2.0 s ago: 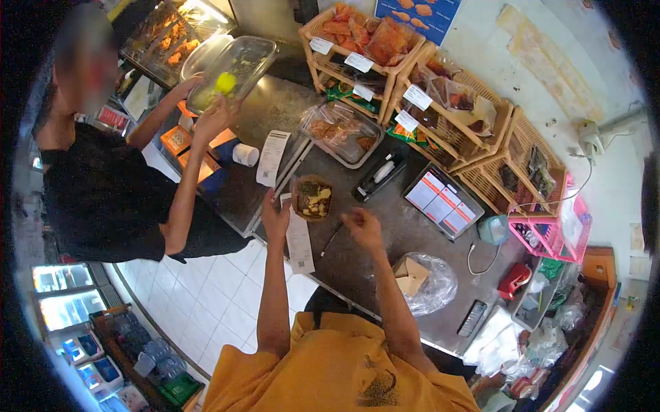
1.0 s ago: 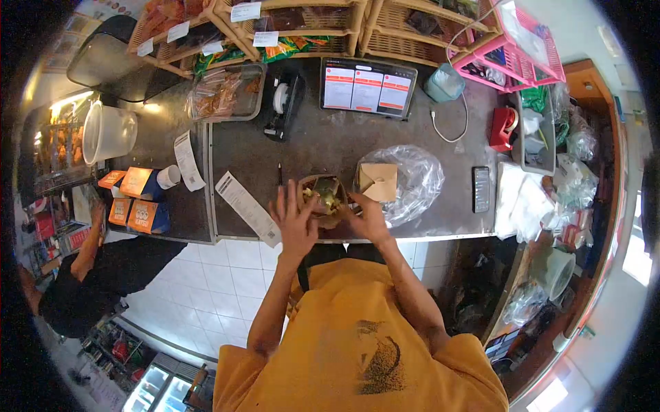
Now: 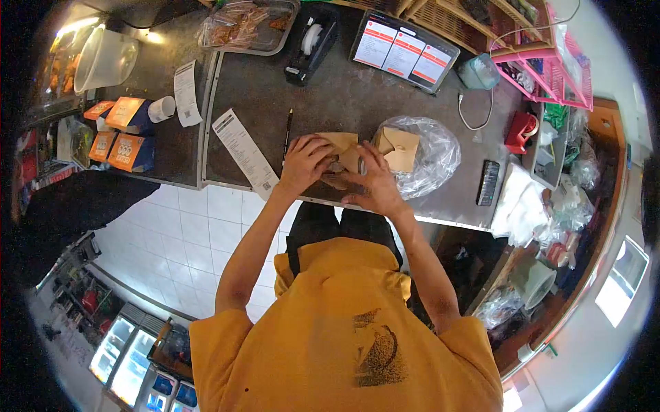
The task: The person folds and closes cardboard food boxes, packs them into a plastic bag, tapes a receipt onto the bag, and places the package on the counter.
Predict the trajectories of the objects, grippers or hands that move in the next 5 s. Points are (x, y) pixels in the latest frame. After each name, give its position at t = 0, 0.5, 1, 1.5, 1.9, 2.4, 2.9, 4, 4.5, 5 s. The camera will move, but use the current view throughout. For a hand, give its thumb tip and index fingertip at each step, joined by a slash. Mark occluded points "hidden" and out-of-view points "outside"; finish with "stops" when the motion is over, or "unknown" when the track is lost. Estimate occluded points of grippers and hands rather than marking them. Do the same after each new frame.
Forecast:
brown cardboard food box: (337, 158) (344, 152) (341, 150) (343, 150) (347, 147) (347, 145) (433, 172) (456, 167) (456, 167) (449, 175)
brown cardboard food box: (397, 149) (397, 149) (397, 149) (397, 149) (397, 149) (397, 149) (397, 149) (406, 169) (418, 169) (412, 165)
clear plastic carrier bag: (424, 156) (424, 156) (424, 156) (424, 156) (424, 156) (424, 156) (424, 156) (430, 170) stops
left hand: (331, 158)/(331, 151) (335, 151)/(337, 146) (333, 151)/(336, 142) (333, 148)/(336, 144) (333, 152)/(338, 147) (327, 147)/(325, 130) (371, 185)/(358, 182) (364, 168)/(364, 166) (397, 169)/(378, 158) (389, 171)/(386, 167)
right hand: (346, 189)/(343, 174) (346, 161)/(350, 156) (346, 157)/(350, 151) (347, 155)/(351, 148) (350, 152)/(354, 149) (344, 159)/(346, 134) (426, 173)/(452, 153) (411, 175)/(395, 149) (419, 177)/(415, 149) (458, 166)/(457, 168)

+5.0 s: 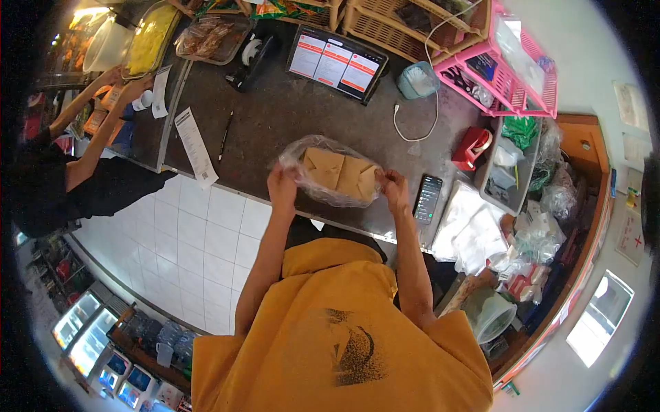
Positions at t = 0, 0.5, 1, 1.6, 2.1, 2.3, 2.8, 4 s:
brown cardboard food box: (358, 178) (356, 188) (361, 188) (361, 188) (361, 188) (361, 188) (354, 191) (341, 205)
brown cardboard food box: (322, 167) (329, 168) (332, 176) (325, 190) (322, 189) (320, 188) (323, 195) (308, 205)
clear plastic carrier bag: (334, 172) (338, 184) (343, 190) (335, 197) (337, 189) (339, 185) (336, 193) (330, 213)
left hand: (293, 169)/(293, 165) (298, 203)/(290, 192) (307, 198)/(300, 196) (304, 176)/(302, 163) (299, 199)/(294, 197) (299, 181)/(293, 178) (300, 188)/(297, 179) (281, 214)/(283, 218)
right hand: (379, 173)/(380, 176) (388, 192)/(393, 188) (410, 192)/(410, 178) (329, 192)/(315, 171) (321, 195)/(310, 176) (322, 194)/(309, 171) (319, 206)/(314, 186) (378, 210)/(376, 190)

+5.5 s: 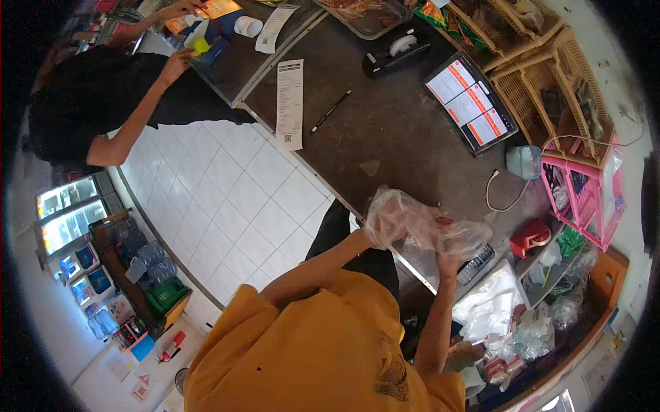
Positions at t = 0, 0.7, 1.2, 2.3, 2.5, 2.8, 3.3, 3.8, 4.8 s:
brown cardboard food box: (425, 237) (423, 250) (469, 242) stops
brown cardboard food box: (392, 218) (386, 233) (442, 215) stops
clear plastic carrier bag: (421, 229) (436, 246) (489, 266) (483, 268) (489, 273) (499, 280) (478, 253) (493, 262) (382, 203)
crumpled clear plastic pouch: hidden hidden (552, 300) (544, 278) (549, 282) (542, 287) (538, 281) stops
left hand: (405, 227)/(409, 214) (402, 264)/(410, 258) (439, 284)/(440, 273) (450, 259)/(441, 264) (457, 265)/(452, 265) (483, 256)/(489, 240) (487, 280)/(487, 272) (444, 245)/(458, 220) (393, 225)/(396, 196)
right hand: (434, 237)/(439, 229) (476, 304)/(469, 293) (534, 308)/(538, 305) (570, 307)/(572, 305) (578, 317)/(578, 315) (557, 326)/(562, 317) (421, 211)/(429, 205) (521, 305)/(548, 295) (424, 136)/(442, 117)

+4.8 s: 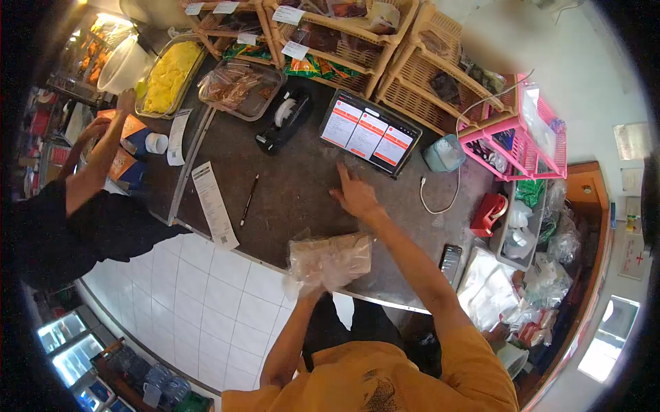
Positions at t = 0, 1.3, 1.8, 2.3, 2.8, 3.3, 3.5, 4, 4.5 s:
brown cardboard food box: (351, 253) (351, 253) (351, 253) (352, 252) (357, 251) (394, 285) (438, 316) (447, 319) (396, 282)
brown cardboard food box: (309, 259) (309, 259) (309, 259) (310, 255) (318, 252) (382, 327) (394, 330) (399, 353) (362, 263)
clear plastic carrier bag: (328, 263) (329, 266) (329, 265) (328, 260) (333, 259) (379, 315) (400, 336) (416, 341) (383, 274)
left hand: (347, 277)/(336, 252) (341, 279)/(333, 256) (338, 278)/(333, 257) (335, 270)/(333, 255) (340, 266)/(340, 259) (363, 328)/(364, 325) (375, 349)/(377, 347) (395, 332)/(394, 337) (385, 277)/(378, 279)
right hand: (336, 187)/(345, 161) (334, 160)/(352, 132) (333, 152)/(355, 125) (358, 274)/(355, 248) (430, 285)/(415, 265) (401, 332)/(383, 296) (421, 358)/(411, 308) (422, 357)/(458, 310) (440, 255)/(440, 251)

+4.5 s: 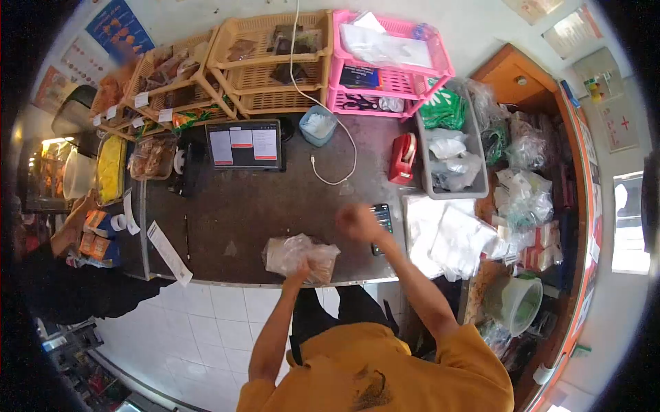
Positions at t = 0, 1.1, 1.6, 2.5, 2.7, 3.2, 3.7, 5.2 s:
left hand: (305, 260)/(301, 264) (315, 258)/(310, 250) (309, 243)/(307, 238) (309, 247)/(303, 245) (310, 258)/(301, 250) (304, 268)/(293, 260) (290, 268)/(290, 267) (305, 274)/(300, 264)
right hand: (342, 220)/(341, 216) (319, 110)/(318, 108) (316, 233)/(312, 220) (310, 280)/(309, 271) (301, 279)/(300, 271) (298, 280)/(298, 270) (305, 269)/(306, 260) (306, 257)/(305, 247)

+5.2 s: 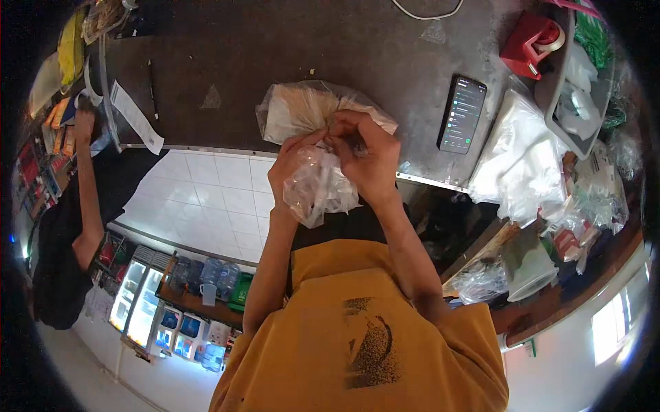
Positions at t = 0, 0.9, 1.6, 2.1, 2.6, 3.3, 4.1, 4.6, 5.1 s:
brown cardboard food box: (363, 116) (363, 116) (363, 116) (363, 116) (363, 116) (363, 116) (363, 116) (356, 167) (460, 309)
brown cardboard food box: (294, 112) (294, 112) (294, 112) (294, 112) (294, 112) (294, 112) (294, 112) (294, 127) (443, 294)
clear plastic carrier bag: (322, 139) (326, 142) (316, 136) (316, 136) (316, 136) (316, 136) (316, 121) (309, 150) (439, 296)
long white paper receipt: (136, 117) (136, 117) (136, 117) (136, 117) (136, 117) (208, 163) (343, 122) (343, 143) (435, 277)
strip of clear tape: hidden hidden (522, 117) (492, 105) (104, 101) (164, 261) hidden hidden hidden
left hand: (327, 165)/(323, 146) (297, 175)/(294, 142) (544, 73)/(527, 79) (454, 33)/(447, 20) (99, 122)/(102, 126) (125, 237)/(116, 241) (293, 92)/(270, 85) (289, 120)/(279, 92) (456, 285)/(457, 254)
right hand: (337, 136)/(338, 120) (382, 105)/(387, 87) (522, 148)/(515, 140) (492, 167)/(491, 159) (112, 79)/(113, 70) (215, 276)/(208, 269) (387, 133)/(396, 129) (379, 163)/(370, 154) (462, 309)/(460, 291)

